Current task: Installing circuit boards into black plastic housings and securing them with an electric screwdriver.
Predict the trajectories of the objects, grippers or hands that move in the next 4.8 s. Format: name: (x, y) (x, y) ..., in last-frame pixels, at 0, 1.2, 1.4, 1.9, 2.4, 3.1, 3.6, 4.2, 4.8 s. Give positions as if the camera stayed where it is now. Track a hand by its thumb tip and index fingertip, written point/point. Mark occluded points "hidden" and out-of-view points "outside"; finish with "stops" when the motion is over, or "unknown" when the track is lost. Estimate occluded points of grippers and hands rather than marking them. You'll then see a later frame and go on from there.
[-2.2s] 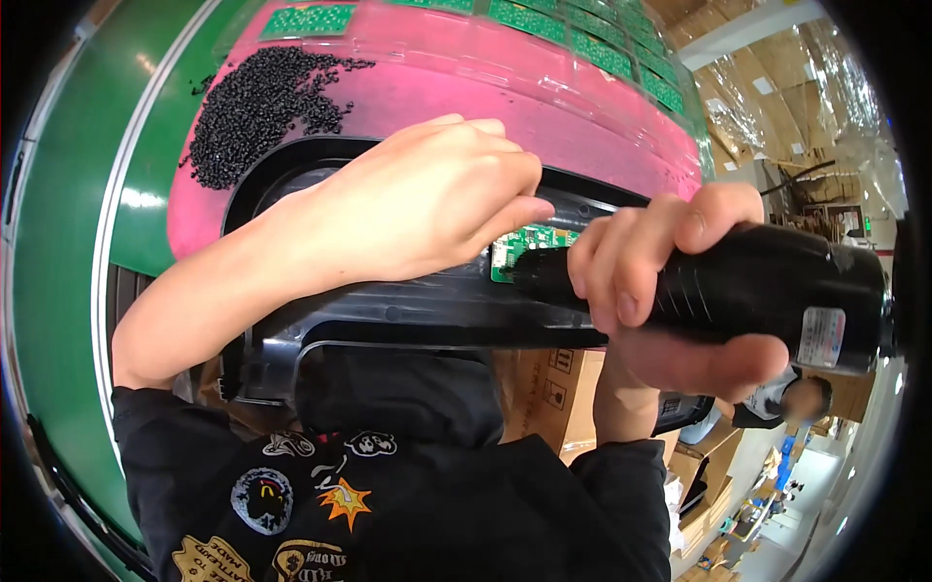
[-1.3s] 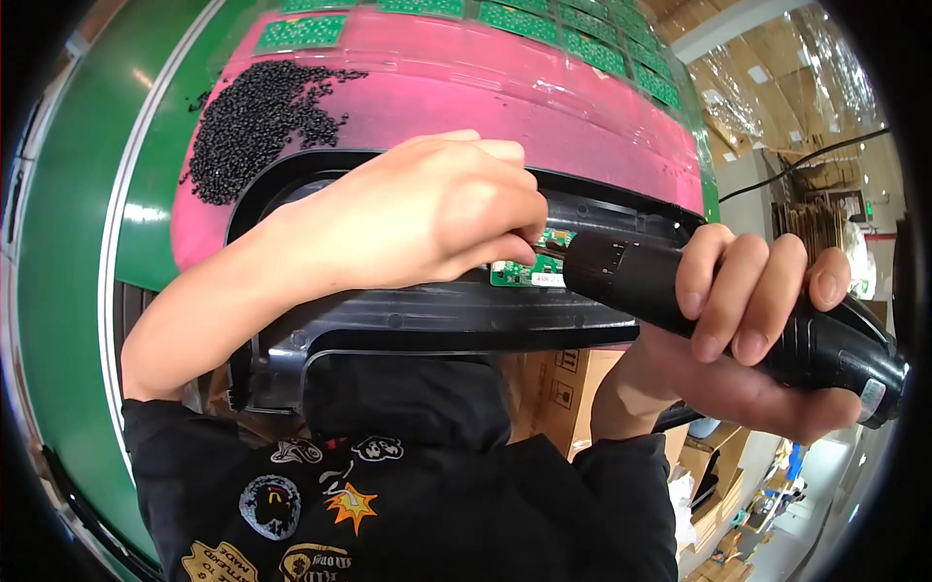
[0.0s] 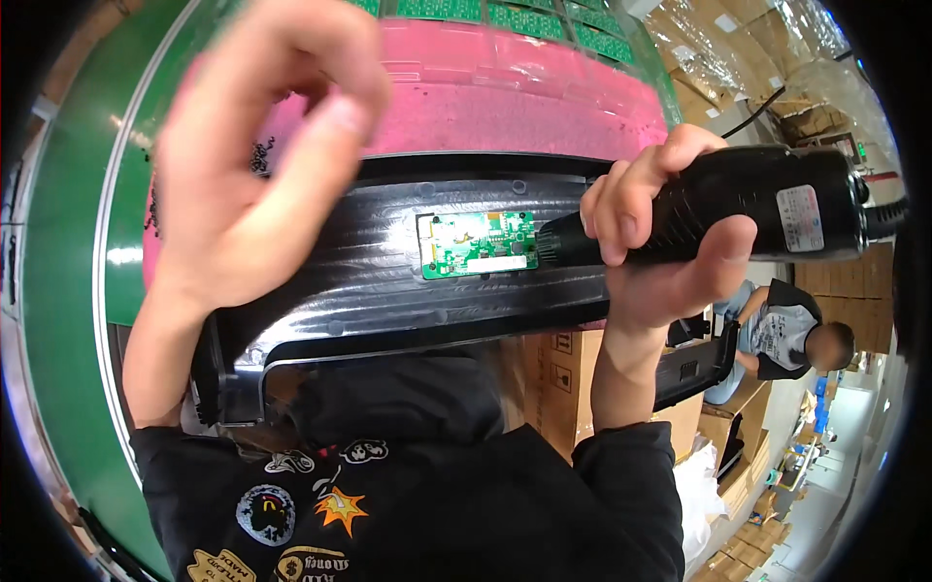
black electric screwdriver: (714, 207) (573, 121) stops
black plastic housing with circuit board: (437, 259) (421, 302) (280, 205) (21, 359) (52, 420) stops
black plastic housing: (693, 370) (693, 370) (693, 370) (665, 391) (711, 357) (442, 243) (430, 239) (423, 276) (423, 276)
green circuit board: hidden (439, 5) (439, 5) (439, 5) (439, 5) (439, 5) (439, 4) (503, 94) (456, 272)
left hand: (354, 108)/(356, 84) (180, 427)/(218, 335) (93, 436)/(109, 384) (55, 387)/(55, 344) (102, 261)/(112, 221) (227, 274)/(210, 216) (205, 244)/(167, 234) (377, 218)/(378, 63) (391, 311)/(398, 242)
right hand: (777, 236)/(655, 143) (769, 249)/(772, 226) (699, 308)/(708, 307) (647, 362)/(633, 386) (680, 382)/(692, 376) (559, 228)/(576, 203) (452, 15)/outside (525, 163)/outside (515, 300)/(515, 232)

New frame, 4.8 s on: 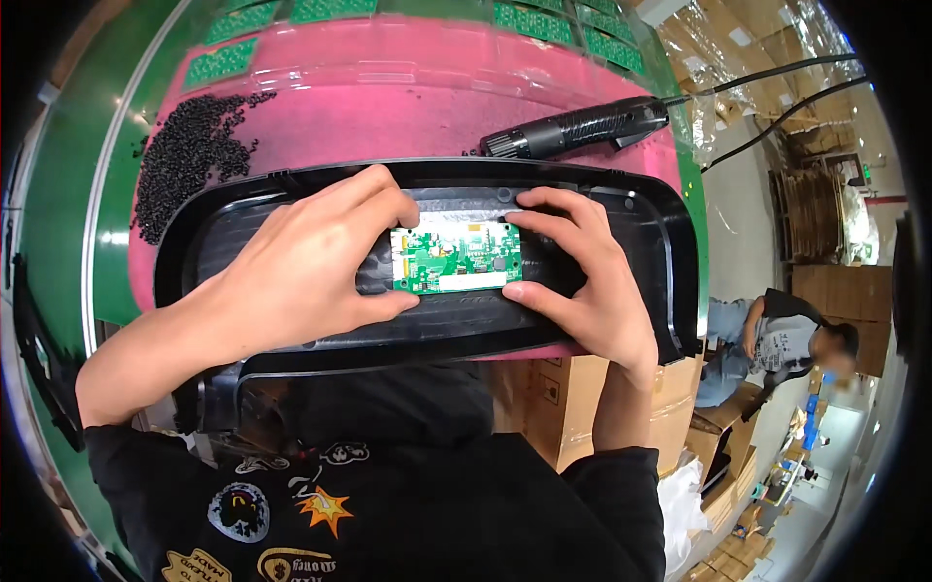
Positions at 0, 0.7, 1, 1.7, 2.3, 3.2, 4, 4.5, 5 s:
black electric screwdriver: (580, 129) (580, 129) (580, 129) (600, 67) (675, 115) (721, 311) (686, 258) (711, 166) (693, 144)
green circuit board: (457, 258) (465, 246) (480, 231) stops
left hand: (389, 293)/(401, 222) (407, 285)/(417, 207) (328, 148)/(327, 90) (178, 172)/(180, 155) (274, 143)/(285, 116) (446, 273)/(443, 234) (408, 168)/(411, 169) (431, 237)/(429, 217) (425, 259)/(426, 237)
right hand: (516, 289)/(520, 219) (528, 279)/(529, 208) (570, 257)/(583, 181) (661, 26)/(676, 8) (810, 94)/(738, 23) (848, 475)/(890, 307) (844, 436)/(853, 210) (804, 165)/(696, 92) (773, 122)/(660, 77)

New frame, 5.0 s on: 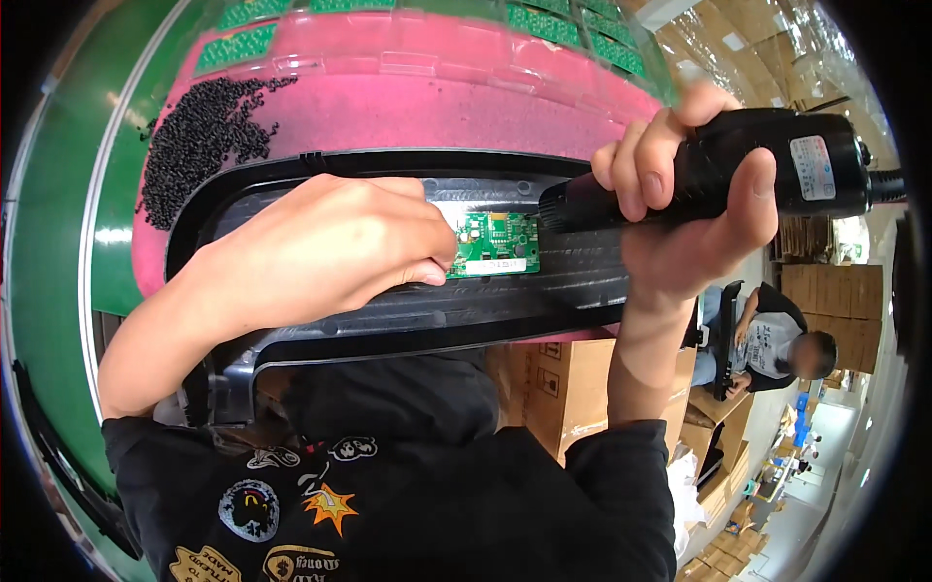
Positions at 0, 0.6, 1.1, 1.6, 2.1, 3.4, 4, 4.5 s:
black electric screwdriver: (706, 175) (691, 178) (675, 261) (669, 207) (636, 166) (639, 326) (651, 339) (634, 314)
left hand: (430, 278)/(431, 256) (409, 268)/(404, 252) (447, 273)/(442, 233) (409, 234)/(419, 208) (422, 170)/(381, 172) (436, 247)/(441, 219) (433, 251)/(437, 219) (422, 223)/(415, 208)
right hand: (788, 163)/(679, 106) (794, 180)/(666, 91) (888, 331)/(844, 199) (870, 207)/(766, 92) (797, 163)/(598, 63) (813, 491)/(826, 320) (802, 514)/(827, 342) (796, 446)/(700, 233)

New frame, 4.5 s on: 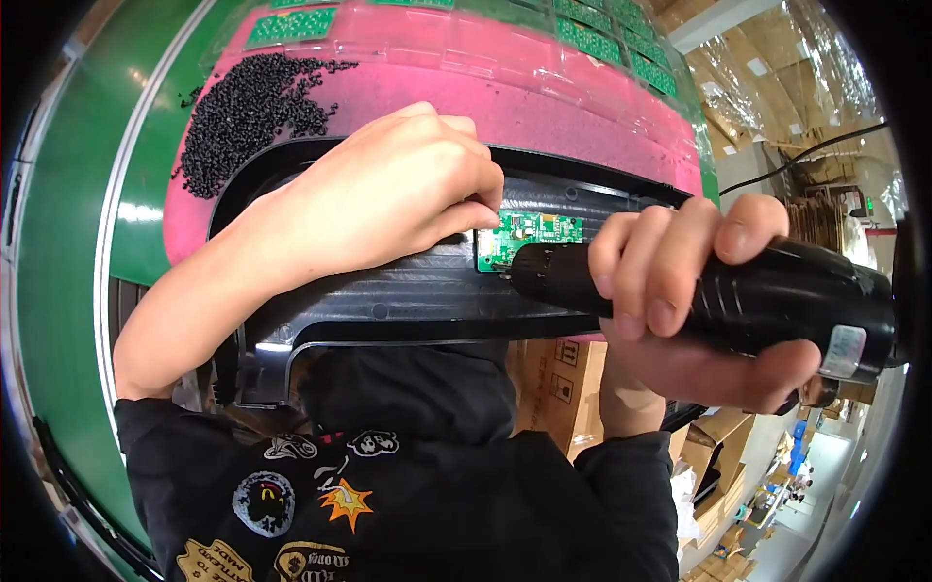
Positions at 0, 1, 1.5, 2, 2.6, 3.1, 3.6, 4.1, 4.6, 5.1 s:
black electric screwdriver: (706, 291) (694, 266) (720, 322) (743, 257) (706, 186) (650, 142) stops
black plastic housing: (454, 265) (454, 265) (454, 265) (454, 265) (454, 265) (482, 264) hidden (34, 302) (39, 369) (39, 369)
black plastic housing: hidden hidden hidden (703, 399) (703, 399) (703, 399) (703, 399) (703, 399) (703, 399) (664, 402)
green circuit board: (527, 239) (527, 239) (527, 239) (527, 239) (527, 239) (538, 251) hidden hidden (30, 380) (30, 380)
left hand: (484, 217)/(477, 202) (469, 235)/(476, 212) (498, 277)/(510, 235) (472, 254)/(488, 222) (222, 224)/(203, 229) (244, 365)/(289, 296) (64, 435)/(51, 364) (56, 385)/(56, 328) (119, 279)/(139, 206) (647, 564)/(700, 570)
right hand: (816, 410)/(747, 236) (786, 395)/(652, 194) (822, 480)/(839, 311) (825, 280)/(742, 198) (767, 139)/(730, 131) (559, 443)/(569, 396) (545, 505)/(545, 468) (622, 498)/(611, 464) (720, 320)/(716, 327) (648, 386)/(654, 403)

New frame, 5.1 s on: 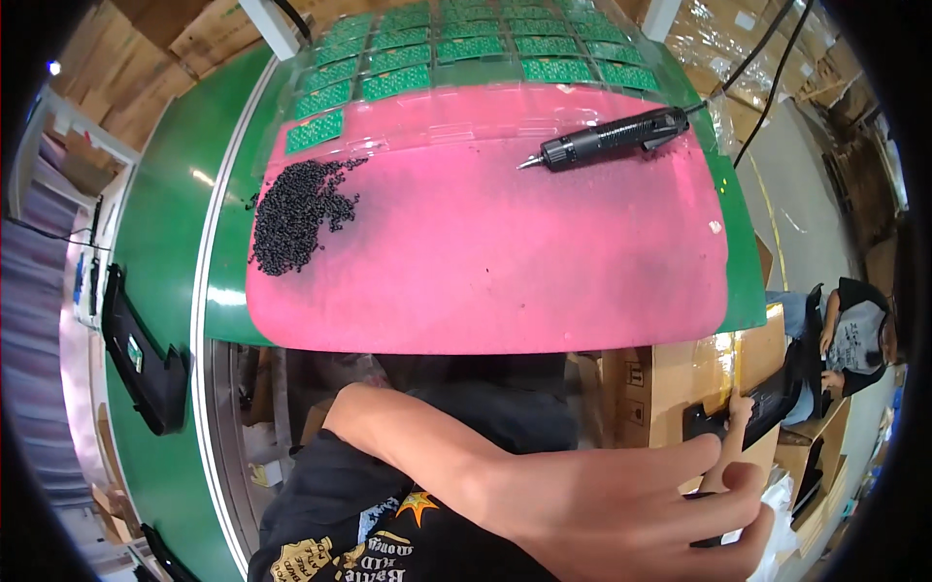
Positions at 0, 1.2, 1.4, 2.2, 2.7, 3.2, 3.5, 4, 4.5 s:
black plastic housing: (746, 410) (587, 315) (528, 285) (509, 288) stops
green circuit board: (558, 71) (558, 71) (558, 71) (476, 80) (516, 212) (516, 249) stops
left hand: (652, 573)/outside (405, 290)/(420, 276) (333, 300)/(335, 300) (338, 247)/(308, 186) (454, 252)/(472, 185) (461, 280)/(474, 222) (465, 282)/(479, 223) (449, 180)/(443, 152) (303, 218)/(306, 196)
right hand: (733, 399)/(742, 416) (702, 380)/(701, 369) (624, 297)/(635, 262) (494, 104)/outside (575, 249)/(582, 174) (569, 277)/(567, 221) (572, 277)/(572, 223) (592, 274)/(591, 197) (679, 134)/(680, 101)

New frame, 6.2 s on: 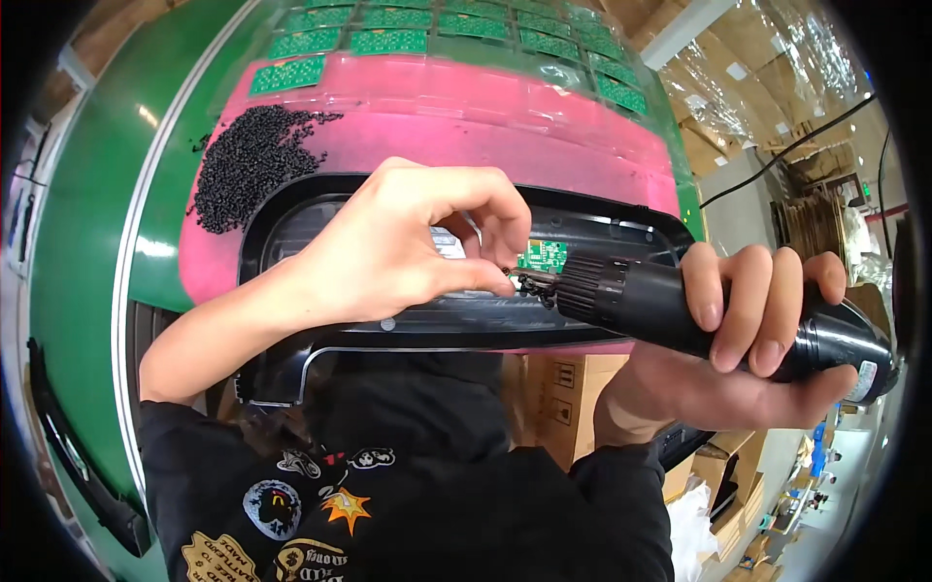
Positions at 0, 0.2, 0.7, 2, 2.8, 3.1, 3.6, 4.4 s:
black electric screwdriver: (721, 320) (708, 318) (691, 270) (690, 207) (709, 326) (693, 281) (651, 185) (646, 241)
left hand: (497, 275)/(510, 246) (495, 279)/(507, 245) (465, 270)/(492, 247) (461, 281)/(458, 266) (498, 275)/(509, 267) (467, 243)/(471, 238) (459, 217)/(432, 222) (469, 256)/(470, 238)
right hand: (850, 384)/(836, 274) (834, 407)/(821, 280) (813, 261)/(761, 186) (724, 175)/(668, 139) (832, 438)/(837, 327) (832, 401)/(806, 245) (654, 146)/(616, 123) (815, 267)/(719, 149)

